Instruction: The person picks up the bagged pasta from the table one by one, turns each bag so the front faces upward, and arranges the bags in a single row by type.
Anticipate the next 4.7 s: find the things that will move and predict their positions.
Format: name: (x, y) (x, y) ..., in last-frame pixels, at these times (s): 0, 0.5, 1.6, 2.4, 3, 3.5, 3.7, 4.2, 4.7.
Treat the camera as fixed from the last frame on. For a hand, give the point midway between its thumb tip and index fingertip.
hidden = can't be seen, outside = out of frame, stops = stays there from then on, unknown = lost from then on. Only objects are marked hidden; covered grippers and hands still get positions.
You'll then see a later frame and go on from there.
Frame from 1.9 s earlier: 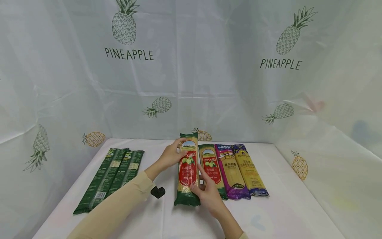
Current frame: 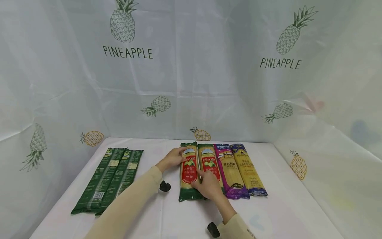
green spaghetti bag with red label: (122, 179) (122, 179) (122, 179) (122, 179) (122, 179) (122, 179) (123, 181) (125, 181) (131, 178)
left hand: (187, 155) (187, 155) (187, 155) (180, 153) (145, 150) (127, 156) (124, 157) (124, 158) (129, 158)
right hand: (194, 179) (195, 181) (195, 182) (193, 183) (161, 191) (137, 192) (130, 194) (116, 199) (125, 195)

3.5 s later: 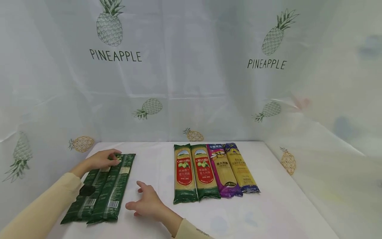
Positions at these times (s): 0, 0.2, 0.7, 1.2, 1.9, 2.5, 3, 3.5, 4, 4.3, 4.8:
green spaghetti bag with red label: (113, 187) (114, 186) (115, 186) (121, 183) (151, 169) (182, 165) (189, 170) stops
left hand: (118, 160) (116, 161) (116, 162) (121, 162) (147, 146) (177, 139) (185, 143) (188, 144) (193, 147) (191, 148) (189, 145)
right hand: (129, 196) (122, 199) (108, 205) (118, 200) (155, 187) (190, 180) (194, 180) (194, 179) (193, 180) (192, 179) (198, 178)

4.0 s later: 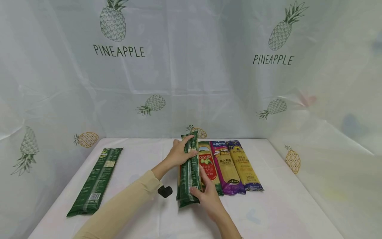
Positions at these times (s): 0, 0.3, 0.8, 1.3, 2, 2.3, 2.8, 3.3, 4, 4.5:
left hand: (196, 144) (195, 145) (193, 142) (193, 142) (194, 142) (193, 142) (189, 141) stops

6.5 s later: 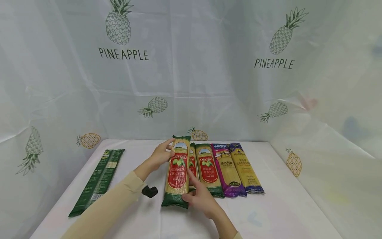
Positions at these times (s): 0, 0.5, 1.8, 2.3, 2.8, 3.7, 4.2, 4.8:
green spaghetti bag with red label: (177, 171) (172, 169) (168, 170) stops
left hand: (175, 146) (167, 147) (163, 152) (163, 153) (164, 153) (162, 153) (158, 154) (126, 148)
right hand: (184, 183) (177, 181) (172, 185) (171, 184) (172, 184) (171, 185) (169, 184) (150, 188)

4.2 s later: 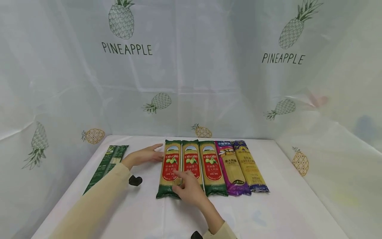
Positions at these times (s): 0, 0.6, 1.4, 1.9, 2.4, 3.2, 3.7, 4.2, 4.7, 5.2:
green spaghetti bag with red label: (105, 171) (105, 171) (105, 171) (102, 176) (107, 178) (131, 167) (165, 163) (189, 161) stops
left hand: (162, 151) (129, 144) (104, 156) (107, 157) (108, 157) (128, 146) (159, 136) (182, 134) (186, 137) (192, 140)
right hand: (172, 181) (153, 186) (117, 191) (106, 194) unknown

